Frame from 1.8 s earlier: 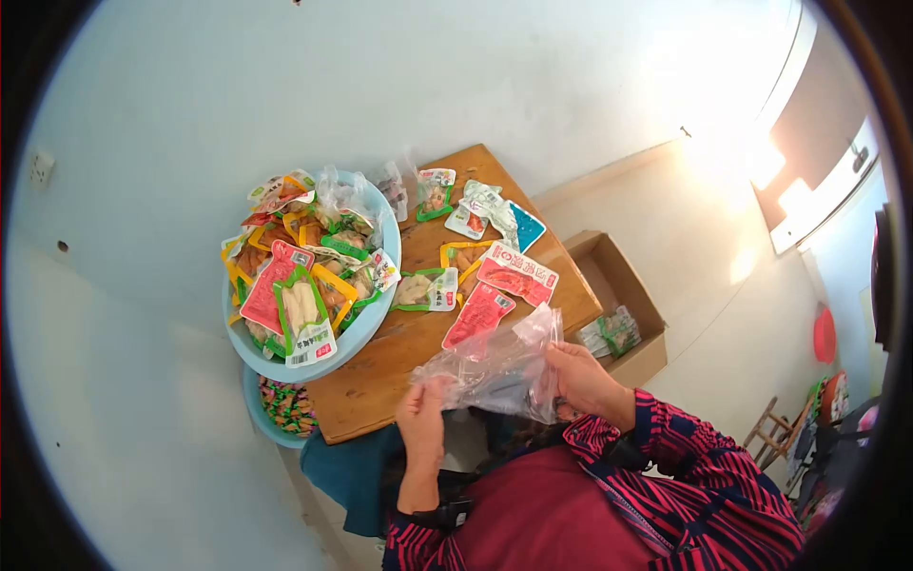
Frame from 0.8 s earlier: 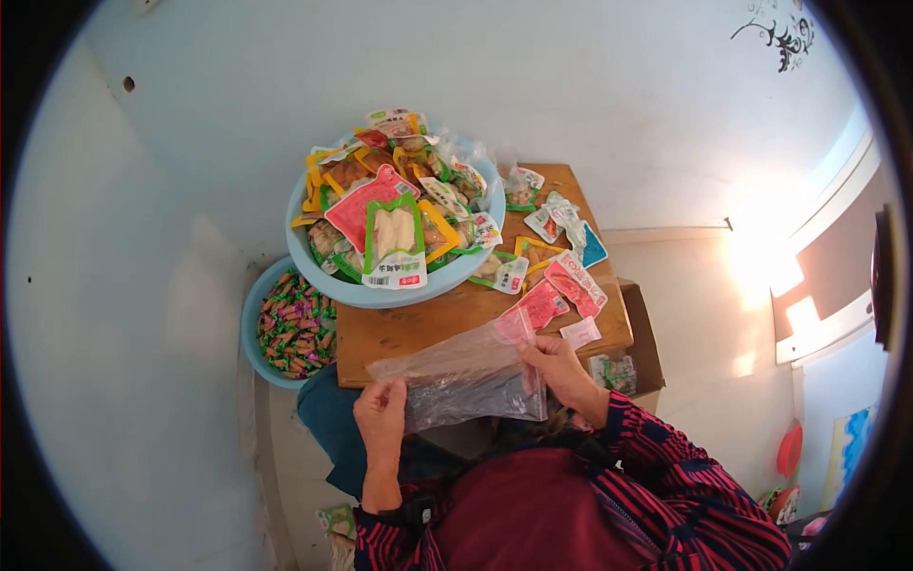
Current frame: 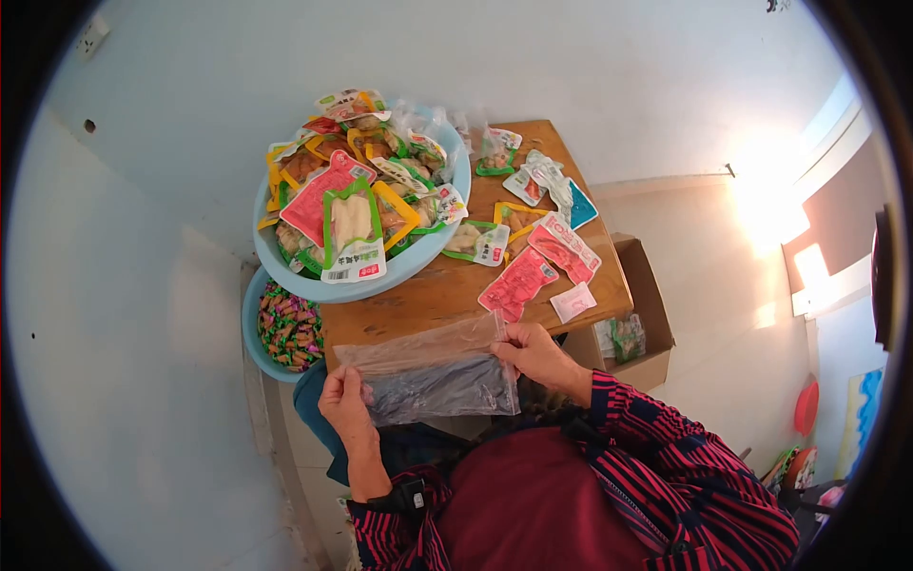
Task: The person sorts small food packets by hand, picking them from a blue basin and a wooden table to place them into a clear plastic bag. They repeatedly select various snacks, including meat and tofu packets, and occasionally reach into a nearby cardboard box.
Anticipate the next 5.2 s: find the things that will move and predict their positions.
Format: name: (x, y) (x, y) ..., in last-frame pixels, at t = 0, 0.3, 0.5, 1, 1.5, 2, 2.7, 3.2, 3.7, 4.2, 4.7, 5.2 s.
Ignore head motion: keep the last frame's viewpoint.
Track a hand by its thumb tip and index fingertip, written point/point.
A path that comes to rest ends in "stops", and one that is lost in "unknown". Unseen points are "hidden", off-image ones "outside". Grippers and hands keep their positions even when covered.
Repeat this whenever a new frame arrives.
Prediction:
clear plastic zip bag: (431, 371) (437, 371) (438, 372) (438, 343) (421, 342) (413, 333) (421, 334) (419, 330) (410, 327) stops
red snack packet: (518, 284) (518, 284) (518, 284) (518, 284) (518, 284) (518, 284) (518, 284) (518, 284) (508, 292) (463, 304) stops
red snack packet with white label: (564, 247) (564, 247) (564, 247) (564, 247) (564, 247) (564, 247) (564, 247) (564, 247) (564, 247) (564, 247) (591, 248) (598, 247)
yellow-edged meat packet: (519, 240) (519, 240) (519, 240) (519, 240) (519, 240) (519, 240) (519, 240) (519, 240) (519, 240) (519, 240) (519, 240) (524, 258)
left hand: (346, 366)/(356, 368) (358, 360)/(367, 367) (350, 357)/(364, 370) (359, 358)/(368, 365) (343, 357)/(349, 358) (459, 362)/(436, 346) (463, 355)/(457, 350) (443, 354)/(439, 343) (433, 348)/(430, 340) stops
right hand: (492, 347)/(498, 357) (494, 348)/(500, 356) (493, 355)/(502, 364) (498, 325)/(505, 338) (486, 328)/(494, 339) (459, 322)/(473, 336) (465, 320)/(468, 341) (466, 339)/(476, 324) (527, 305)/(532, 276) (516, 274)/(512, 259) (542, 252)/(537, 220) (537, 251)/(524, 218)

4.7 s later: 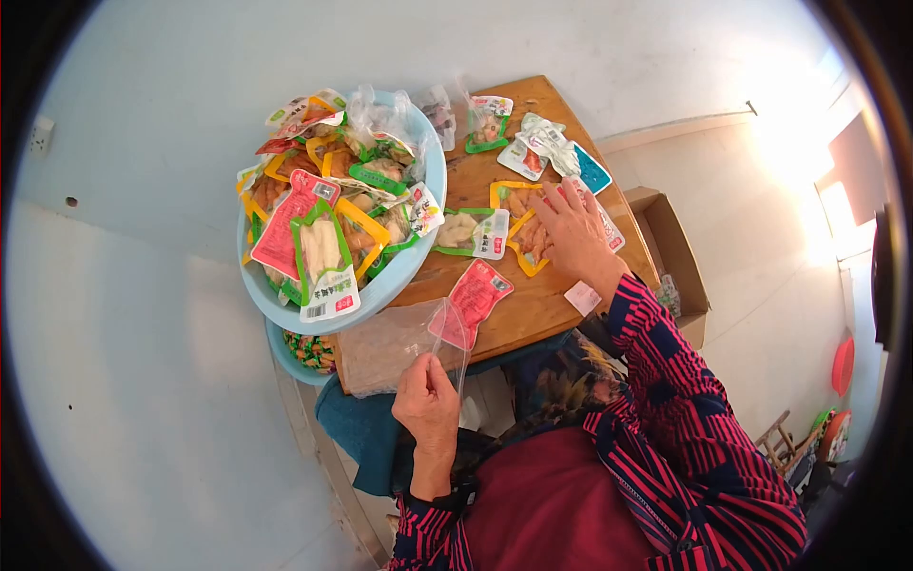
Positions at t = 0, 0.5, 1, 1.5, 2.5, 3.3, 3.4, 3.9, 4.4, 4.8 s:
clear plastic zip bag: (402, 345) (401, 349) (398, 356) (391, 364) (423, 324) (430, 339) (432, 337) (423, 343) stops
red snack packet with white label: (605, 226) (611, 227) (601, 247) stops
yellow-edged meat packet: (532, 243) (528, 248) (511, 274) (526, 280) (552, 312) (513, 343) (498, 340) (444, 344) (432, 345) (432, 345)
left hand: (433, 361)/(428, 356) (433, 364)/(428, 360) (426, 370)/(422, 367) (419, 375)/(415, 371) (469, 323)/(464, 316) (495, 344)/(494, 329) (500, 345)/(500, 329) (495, 345)/(497, 330) (473, 349)/(468, 336) (481, 351)/(474, 336)
right hand: (549, 236)/(538, 200) (542, 236)/(522, 200) (530, 292)/(518, 280) (541, 288)/(537, 250) (570, 303)/(564, 290) (535, 342)/(520, 328) (525, 349)/(504, 332) (478, 332)/(467, 322) (537, 247)/(538, 225) (550, 212)/(545, 179)

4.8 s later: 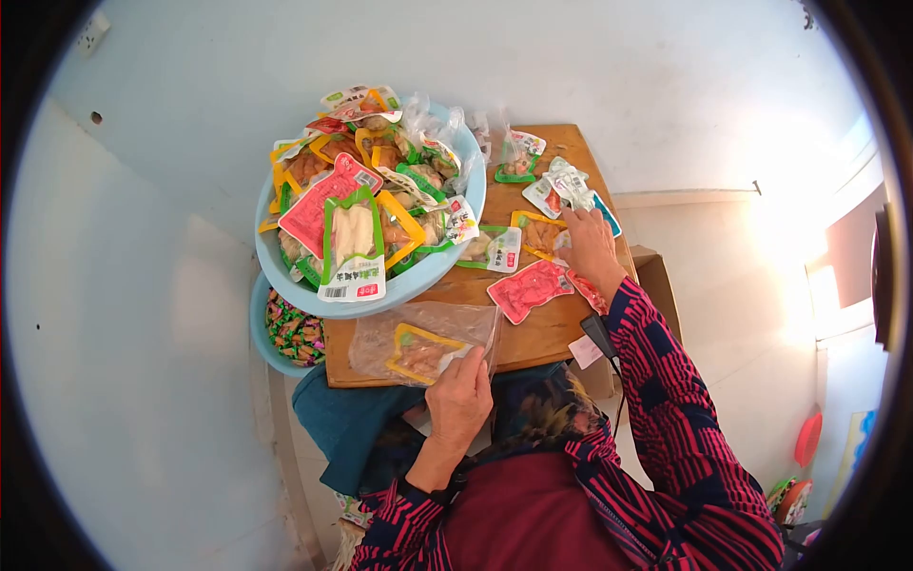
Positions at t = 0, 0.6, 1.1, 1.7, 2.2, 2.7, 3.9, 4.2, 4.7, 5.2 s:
clear plastic zip bag: (424, 343) (423, 343) (413, 347) (404, 347) (412, 348) (406, 345) (423, 345) stops
yellow-edged meat packet: (428, 355) (428, 355) (428, 355) (428, 355) (428, 355) (428, 355) (424, 366) (419, 366) (416, 366) (398, 360)
yellow-edged meat packet: (539, 236) (546, 224) (528, 373) (524, 371) (442, 333) (423, 329) (415, 332) stops
left hand: (483, 364)/(480, 348) (481, 368)/(477, 358) (470, 370)/(467, 362) (457, 370)/(450, 360) (480, 382)/(478, 367) (470, 376)/(466, 366) (483, 394)/(462, 359) (479, 395)/(468, 363) stops
right hand: (563, 250)/(564, 219) (565, 230)/(571, 219) (556, 354)/(553, 345) (552, 355)/(544, 343) (475, 337)/(462, 319) (450, 331)/(448, 319) (470, 343)/(469, 320) (470, 340)/(462, 338) (479, 349)/(469, 351) (476, 329)/(447, 356)

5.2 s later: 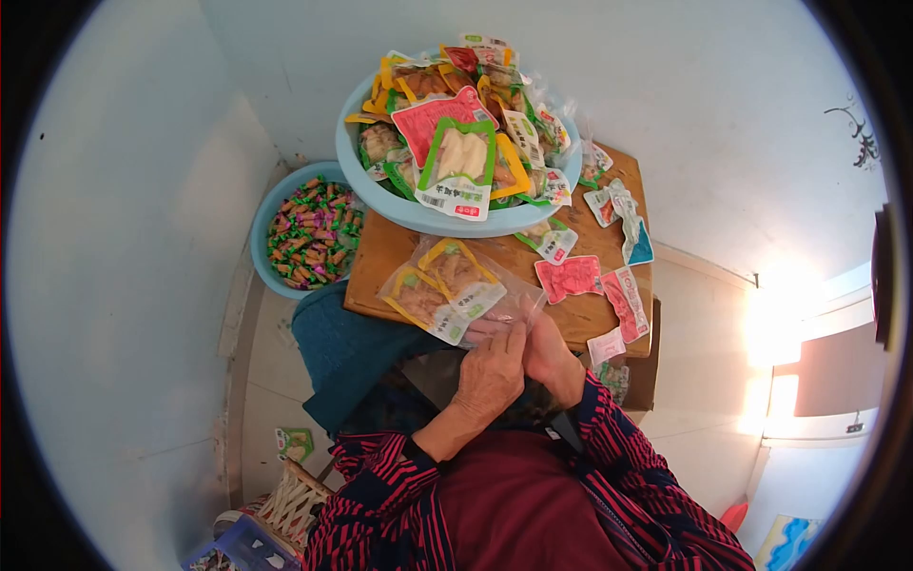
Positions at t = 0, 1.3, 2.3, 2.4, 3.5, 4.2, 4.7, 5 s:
clear plastic zip bag: (459, 293) (464, 298) (474, 299) stops
yellow-edged meat packet: (385, 83) (385, 83) (403, 78) (400, 67) (581, 348) (510, 316) (464, 280) (460, 279)
left hand: (512, 356)/(518, 323) (517, 319)/(511, 299) (408, 67)/(398, 77) (408, 56)/(397, 64) (531, 355)/(523, 322) (521, 351)/(526, 340) (521, 358)/(525, 348) (515, 353)/(519, 344)
right hand: (523, 294)/(483, 312) (518, 299)/(509, 295) (552, 322)/(541, 318) (555, 320)/(544, 317) (611, 348)/(599, 343) (539, 320)/(528, 312) (487, 283)/(474, 270) (484, 284)/(474, 275)

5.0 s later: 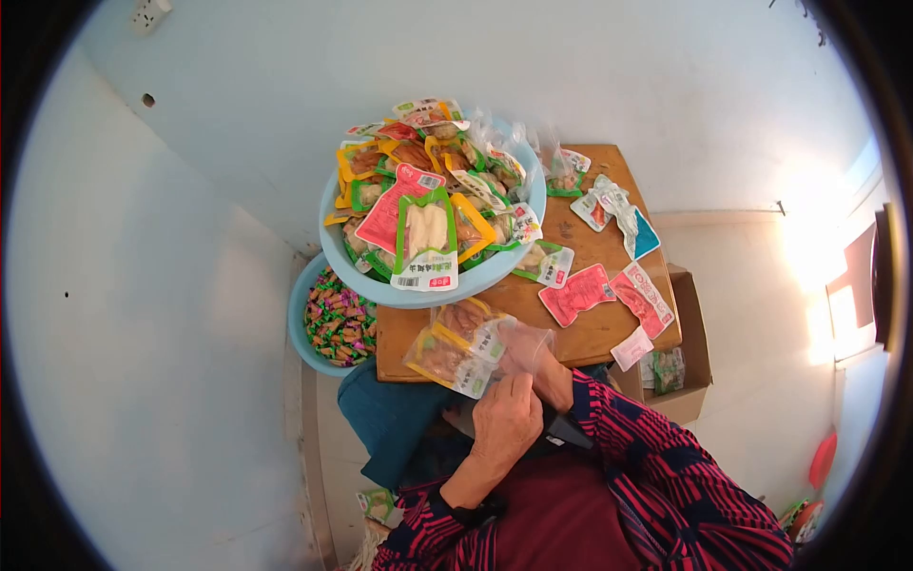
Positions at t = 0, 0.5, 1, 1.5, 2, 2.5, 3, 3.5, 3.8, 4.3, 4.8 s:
yellow-edged meat packet: (408, 153) (408, 153) (408, 153) (408, 153) (419, 163) (573, 324) (598, 347) (596, 380) (577, 379) (536, 367) (465, 361)
left hand: (527, 389)/(527, 381) (526, 387)/(526, 380) (527, 361)/(525, 347) (489, 157)/(465, 153) (445, 152)/(450, 145) (577, 370)/(578, 361) (581, 409)/(580, 394) (543, 396)/(535, 391) (532, 392)/(527, 389) (535, 390)/(530, 391) (528, 390)/(523, 393)
right hand: (496, 326)/(486, 320) (501, 344)/(488, 329) (504, 338)/(494, 331) (557, 358)/(545, 350) (574, 356)/(563, 352) (600, 352)/(580, 330) (623, 358)/(615, 343) (615, 382)/(605, 377) (594, 379)/(586, 370) (561, 375)/(548, 358) (493, 369)/(483, 365)

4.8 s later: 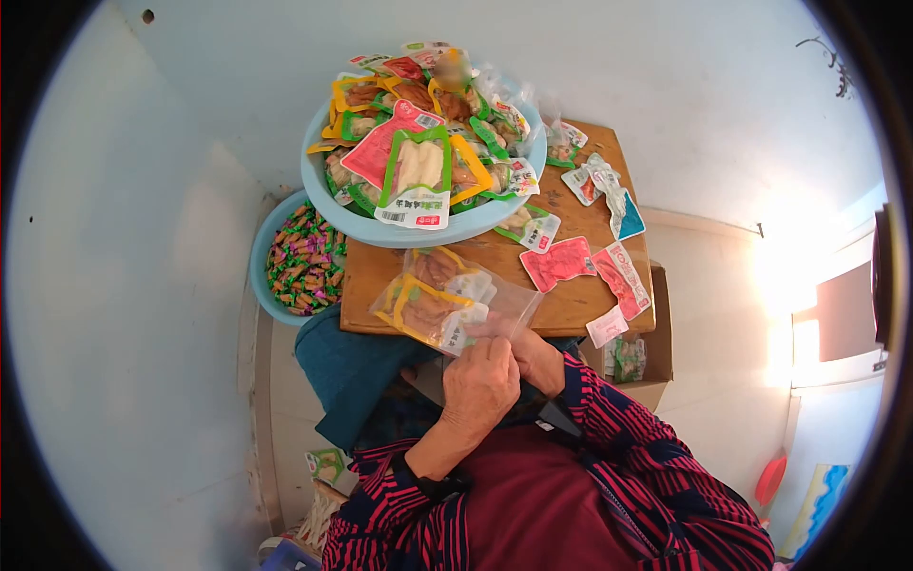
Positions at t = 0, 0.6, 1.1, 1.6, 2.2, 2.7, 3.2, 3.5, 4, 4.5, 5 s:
clear plastic zip bag: (456, 303) (460, 305) (464, 306) (465, 310) (475, 319) (501, 330) (527, 316) (538, 314) (569, 321) (580, 305) (570, 304)
yellow-edged meat packet: (449, 273) (449, 273) (449, 273) (449, 273) (473, 291) hidden hidden hidden hidden hidden hidden
left hand: (506, 351)/(501, 354) (515, 355)/(509, 359) (522, 368)/(511, 367) (500, 386)/(506, 370) (470, 407)/(476, 390) (431, 346)/(439, 333) (455, 320)/(450, 284) (475, 316)/(471, 280) (563, 319)/(559, 304) (570, 301)/(577, 296) (555, 301)/(554, 291)
right hand: (468, 327)/(457, 321) (459, 321)/(468, 333) (485, 325)/(478, 333) (542, 305)/(546, 276) (546, 300)/(533, 291) (582, 313)/(581, 303) (606, 291)/(608, 292) (603, 293)/(604, 294) (609, 303)/(613, 301) (610, 300)/(614, 294) (618, 290)/(623, 288)

